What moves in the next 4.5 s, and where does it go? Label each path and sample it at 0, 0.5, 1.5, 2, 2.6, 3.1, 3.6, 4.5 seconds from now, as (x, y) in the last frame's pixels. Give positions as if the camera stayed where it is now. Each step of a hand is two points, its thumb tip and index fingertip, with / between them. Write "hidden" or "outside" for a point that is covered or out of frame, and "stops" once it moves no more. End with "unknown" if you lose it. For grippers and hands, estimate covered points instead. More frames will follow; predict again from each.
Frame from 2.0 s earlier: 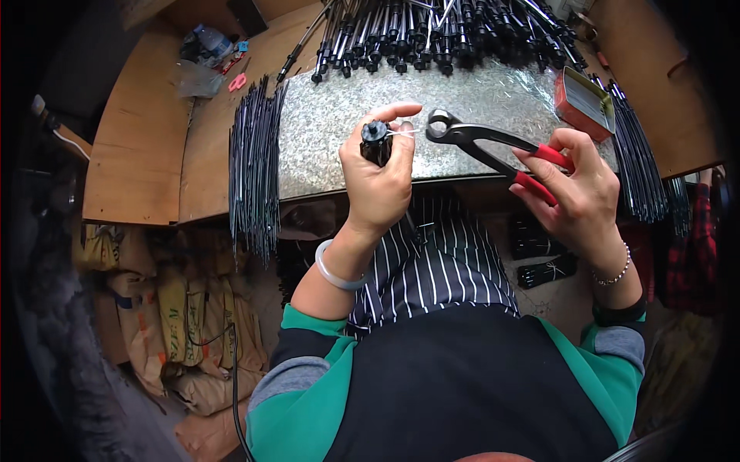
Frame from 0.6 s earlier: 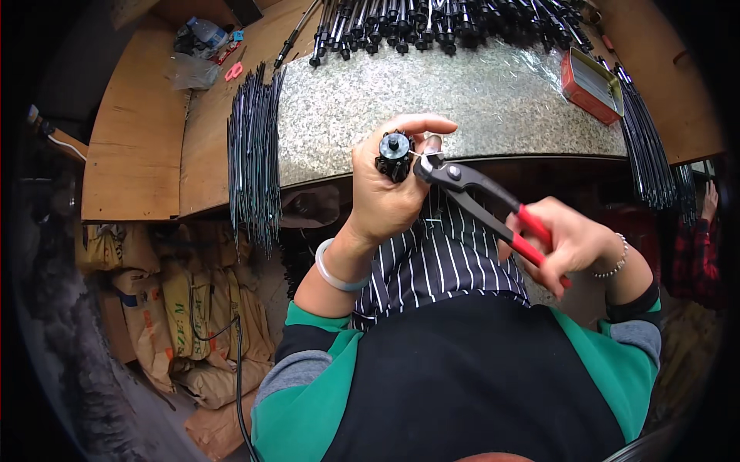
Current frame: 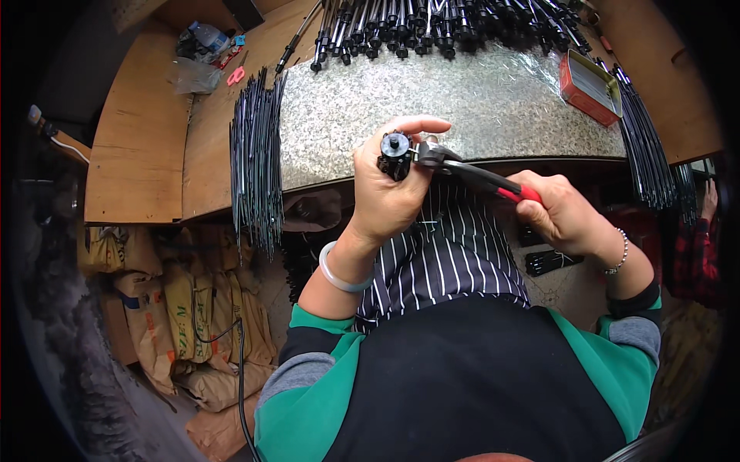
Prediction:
red-handled pincers: (483, 180) (524, 103) (552, 106) stops
black folded umbrella frame: (395, 162) (363, 159) (437, 13) (461, 10) (441, 11) (437, 11) (436, 12) (441, 20)
left hand: (437, 153)/(442, 127) (347, 104)/(373, 72) (459, 25)/outside outside outside (445, 7)/outside (443, 10)/outside (470, 28)/outside
right hand: (511, 211)/(506, 196) (538, 136)/(544, 114) (461, 71)/(481, 22) (474, 45)/(480, 1) (450, 44)/(453, 26) (449, 54)/(463, 42) (468, 70)/(472, 60) (460, 91)/(459, 43)

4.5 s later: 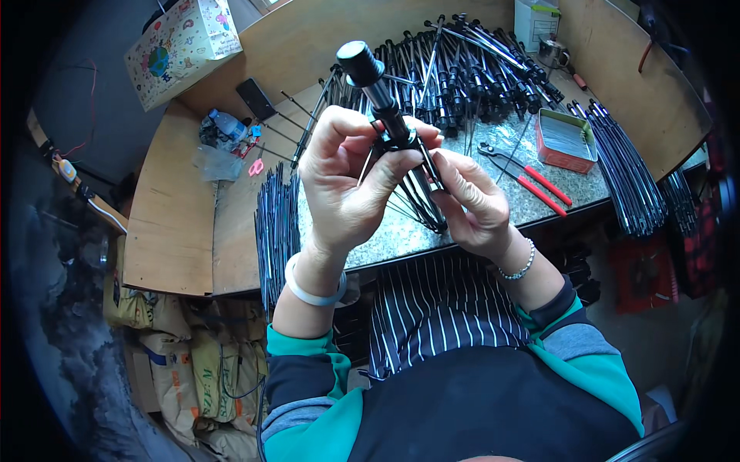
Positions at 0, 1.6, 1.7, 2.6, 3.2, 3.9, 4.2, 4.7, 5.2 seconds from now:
red-handled pincers: (523, 176) (523, 176) (523, 176) (523, 176) (523, 176) (523, 176) (523, 167) (478, 254) (471, 258)
black folded umbrella frame: (404, 150) (428, 150) (428, 150) (407, 150) (393, 234) (384, 264) (384, 246) stops
left hand: (419, 163)/(382, 130) (444, 164)/(439, 113) (445, 164)/(441, 114) (438, 139)/(416, 83) (417, 241)/(381, 191) (420, 252)/(426, 229) (414, 237)/(422, 214) stops
right hand: (433, 195)/(421, 164) (434, 202)/(436, 177) (432, 202)/(435, 178) (425, 199)/(437, 178) (448, 259)/(432, 261) (487, 222)/(483, 231) (534, 182)/(540, 173) (503, 295)/(502, 279) (499, 291)/(500, 275)

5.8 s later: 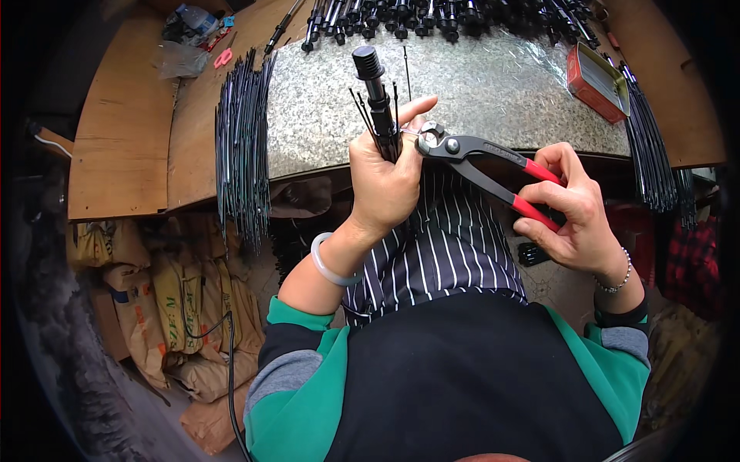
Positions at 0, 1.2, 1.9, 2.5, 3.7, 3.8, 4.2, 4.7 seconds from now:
red-handled pincers: (499, 174) (485, 214) (475, 207) (479, 180) (540, 99) stops
black folded umbrella frame: (387, 135) (389, 144) (383, 141) (392, 144) (403, 143) (480, 125) hidden hidden
left hand: (418, 133)/(427, 104) (429, 139)/(447, 113) (429, 142)/(447, 116) (431, 144)/(447, 119) (387, 89)/(369, 43) (382, 79)/(347, 25) (396, 152)/(402, 125) (225, 129)/(231, 136)
right hand: (520, 227)/(528, 208) (514, 217)/(519, 187) (515, 290)/(481, 259) (501, 211)/(485, 169) (447, 249)/(440, 222) (492, 216)/(492, 199) (652, 107)/(642, 100) (601, 81)/(592, 68)

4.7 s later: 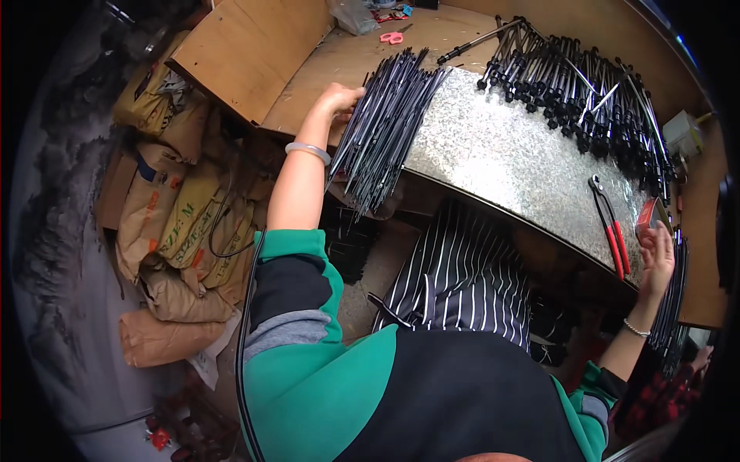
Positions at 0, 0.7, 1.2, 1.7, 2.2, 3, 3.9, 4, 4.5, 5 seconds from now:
bunch of thin black umbrella ribs: (356, 121) (345, 36) (532, 8) (598, 119) (517, 201) (521, 205) (536, 190) (551, 182) (576, 154) (570, 134)
left hand: (361, 96)/(358, 105) (354, 49)/(337, 43) (555, 24)/outside (529, 180)/(523, 160) (497, 267)/(496, 289) (490, 264)/(497, 279) (520, 294)/(512, 316) (529, 313)/(520, 325) (579, 131)/(557, 30) (565, 91)/(566, 21)
right hand: (658, 234)/(656, 221) (591, 208)/(588, 196) (560, 54)/outside (653, 66)/(630, 80) (566, 193)/(579, 165) (616, 234)/(627, 226) (555, 267)/(556, 252) (542, 264)/(539, 243) (574, 281)/(563, 247) (568, 255)/(553, 226)

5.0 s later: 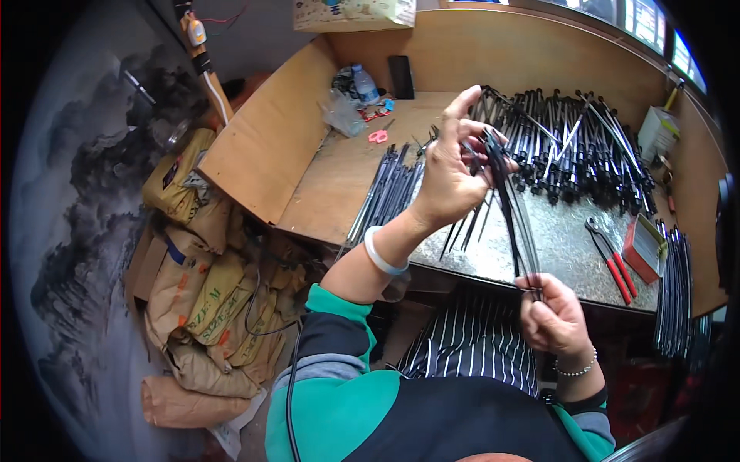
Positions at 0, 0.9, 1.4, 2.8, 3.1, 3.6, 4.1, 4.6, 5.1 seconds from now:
bunch of thin black umbrella ribs: (509, 202) (495, 198) (494, 205) (544, 186) (575, 205) (578, 221) (603, 223) (560, 256) (544, 265)
left hand: (500, 166)/(486, 101) (486, 143)/(479, 98) (484, 159)/(476, 115) (522, 144)/(507, 111) (556, 163)/(549, 132) (570, 182)/(568, 124) (513, 171)/(469, 133) (581, 201)/(590, 208) (550, 241)/(560, 239)
right hand: (531, 304)/(514, 283) (532, 226)/(517, 220) (522, 234)/(502, 233) (569, 241)/(543, 225) (590, 261)/(570, 242) (594, 280)/(578, 261) (615, 263)/(590, 247) (546, 319)/(542, 317) (559, 308)/(562, 288)

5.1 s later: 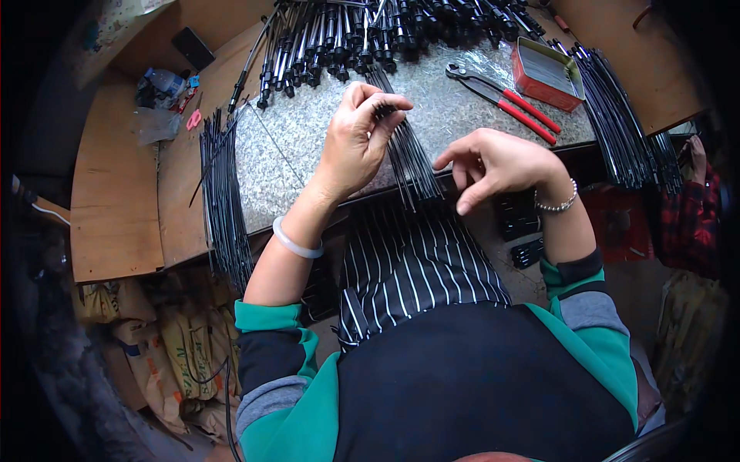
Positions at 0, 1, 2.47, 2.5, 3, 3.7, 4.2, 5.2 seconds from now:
short thin silver wire: hidden hidden (447, 150) (447, 150) (439, 150) (438, 149) (435, 152) (420, 164)
left hand: (398, 118)/(410, 109) (406, 171)/(426, 165) (417, 166)/(457, 157) (417, 167)/(457, 157) (418, 167)/(452, 157) (418, 167)/(450, 159) (420, 168)/(451, 162) (427, 173)/(450, 163)
right hand: (458, 189)/(451, 162) (407, 156)/(396, 147) (476, 153)/(467, 147) (473, 154)/(465, 148) (462, 156)/(452, 151) (460, 156)/(451, 153) (461, 156)/(451, 152) (450, 162)/(436, 153)

